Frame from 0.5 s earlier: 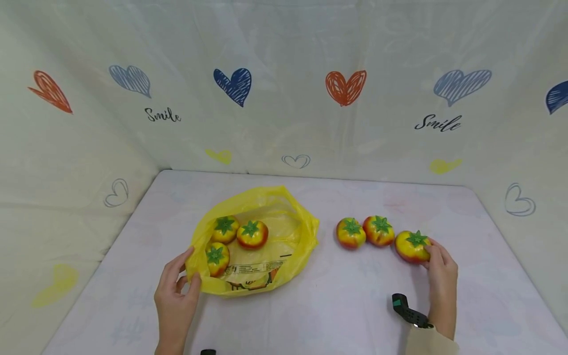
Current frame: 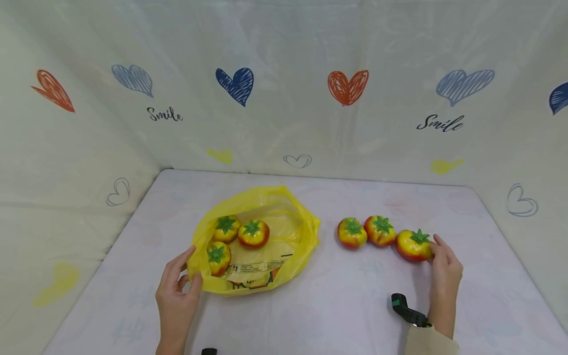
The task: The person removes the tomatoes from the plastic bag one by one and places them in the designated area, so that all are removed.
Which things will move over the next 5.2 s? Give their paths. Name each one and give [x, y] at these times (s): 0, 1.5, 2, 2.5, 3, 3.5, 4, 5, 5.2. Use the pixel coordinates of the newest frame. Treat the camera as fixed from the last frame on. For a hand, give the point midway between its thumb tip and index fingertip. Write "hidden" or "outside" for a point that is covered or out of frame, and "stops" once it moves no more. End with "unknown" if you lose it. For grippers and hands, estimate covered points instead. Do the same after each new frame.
right hand: [437, 240] [334, 224] [293, 235] [269, 240] [257, 232] [254, 230] [251, 231] [254, 236] [255, 237]

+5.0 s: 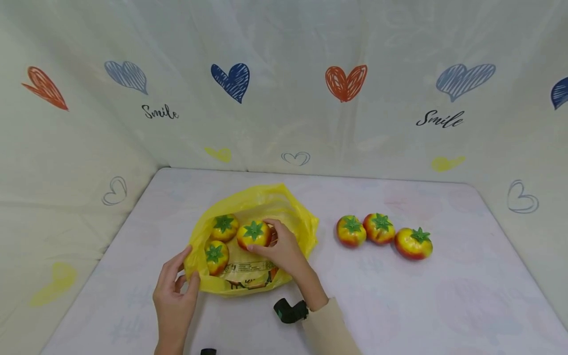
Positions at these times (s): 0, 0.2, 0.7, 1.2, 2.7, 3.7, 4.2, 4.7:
yellow-red tomato: [254, 235] [255, 236] [275, 241] [307, 242] [348, 251] [343, 260] stops
right hand: [252, 235] [253, 236] [274, 240] [309, 242] [350, 251] [347, 260] [352, 256] [350, 251]

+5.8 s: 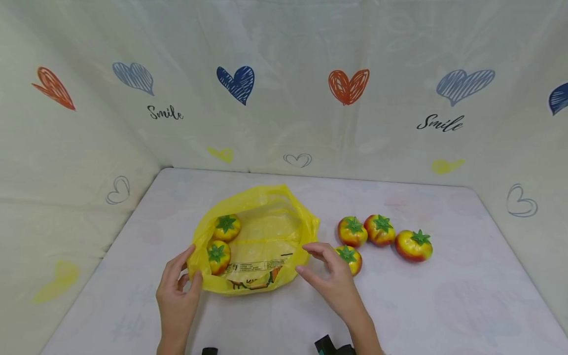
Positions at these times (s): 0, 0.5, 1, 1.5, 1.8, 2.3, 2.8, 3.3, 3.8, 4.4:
right hand: [297, 260] [274, 262] [251, 262] [235, 265] [230, 264] [223, 258] [218, 256] [215, 254] [208, 255] [208, 258]

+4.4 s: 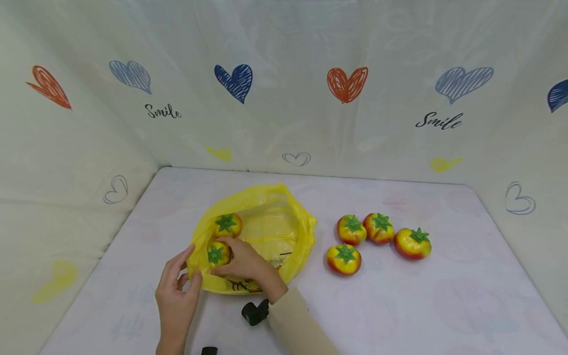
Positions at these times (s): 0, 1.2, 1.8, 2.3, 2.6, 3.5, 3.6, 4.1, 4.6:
yellow-red tomato: [218, 256] [241, 257] [267, 255] [289, 249] [305, 245] [373, 238] [376, 241] [382, 249] [381, 256]
right hand: [207, 258] [236, 257] [265, 256] [288, 251] [304, 247] [375, 239] [379, 241] [386, 250] [384, 257]

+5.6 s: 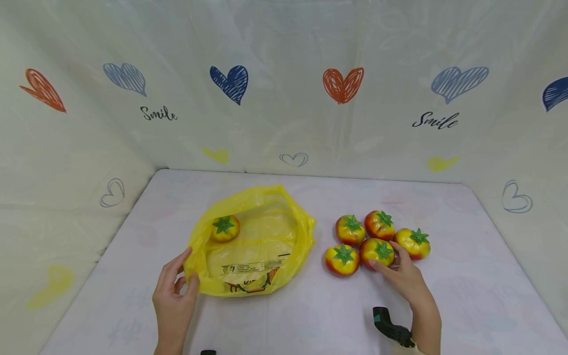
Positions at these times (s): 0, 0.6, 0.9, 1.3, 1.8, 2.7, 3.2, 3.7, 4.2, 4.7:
right hand: [381, 254] [384, 252] [380, 245] [356, 240] [320, 245] [270, 236] [240, 227] [227, 229] [222, 235] [217, 235]

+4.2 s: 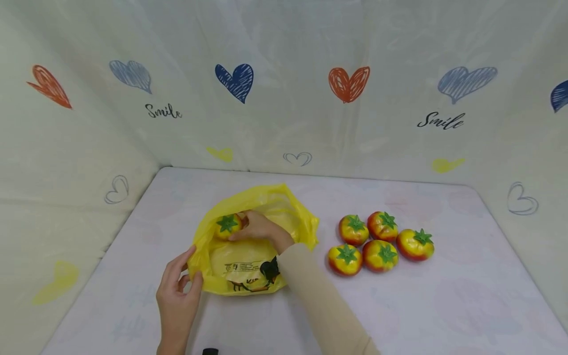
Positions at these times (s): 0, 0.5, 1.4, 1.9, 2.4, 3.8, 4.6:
yellow-red tomato: [229, 226] [228, 227] [232, 230] [246, 235] [271, 247] [389, 243] [386, 240]
right hand: [225, 233] [220, 233] [228, 230] [242, 237] [269, 247] [394, 245] [391, 243]

